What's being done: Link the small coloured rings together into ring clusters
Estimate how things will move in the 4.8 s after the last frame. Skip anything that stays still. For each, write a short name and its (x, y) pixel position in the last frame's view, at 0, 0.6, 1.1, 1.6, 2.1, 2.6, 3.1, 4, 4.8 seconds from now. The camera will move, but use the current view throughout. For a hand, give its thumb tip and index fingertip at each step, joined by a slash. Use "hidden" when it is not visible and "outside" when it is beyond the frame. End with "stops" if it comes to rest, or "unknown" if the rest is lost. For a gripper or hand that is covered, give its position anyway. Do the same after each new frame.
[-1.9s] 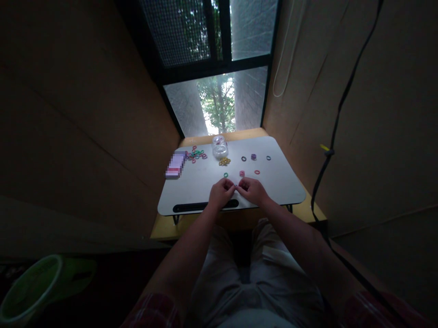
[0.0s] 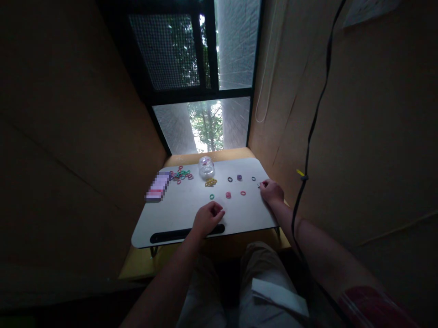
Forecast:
purple ring cluster: hidden hidden hidden hidden hidden hidden hidden (194, 194) (223, 207)
left hand: (223, 211)/(221, 211) (224, 212)/(221, 212) (223, 214)/(220, 216) (217, 214)/(212, 220) (212, 205)/(210, 207) (200, 185)/(195, 178) (202, 183)/(196, 175) (197, 194)/(194, 192) (223, 210)/(222, 209)
right hand: (261, 184)/(262, 186) (257, 177)/(257, 180) (259, 184)/(259, 188) (250, 211)/(254, 219) (226, 211)/(230, 216) (227, 210)/(230, 216) (226, 210)/(229, 216) (225, 210)/(228, 214) (226, 207)/(227, 209)

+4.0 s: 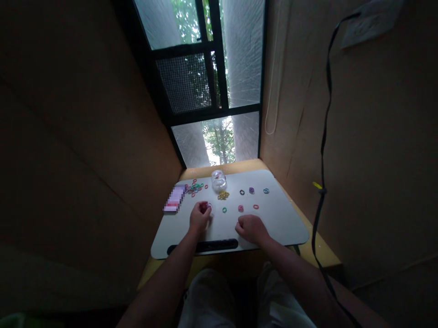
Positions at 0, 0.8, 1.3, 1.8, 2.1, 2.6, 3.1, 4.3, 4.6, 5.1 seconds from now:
purple ring cluster: (208, 206) (236, 220) stops
left hand: (211, 207)/(208, 204) (236, 223)/(235, 222) (236, 223)/(235, 223) (235, 222)/(233, 225) (235, 224)/(235, 224) (236, 223)/(234, 222) (235, 221)/(232, 221) stops
right hand: (239, 223)/(242, 228) (239, 220)/(240, 222) (240, 221)/(239, 222) (241, 221)/(239, 221) (241, 222)/(239, 223) (241, 222)/(240, 224) (241, 222)/(240, 224) (239, 221)/(241, 224) (241, 221)/(240, 223) (242, 221)/(239, 219)

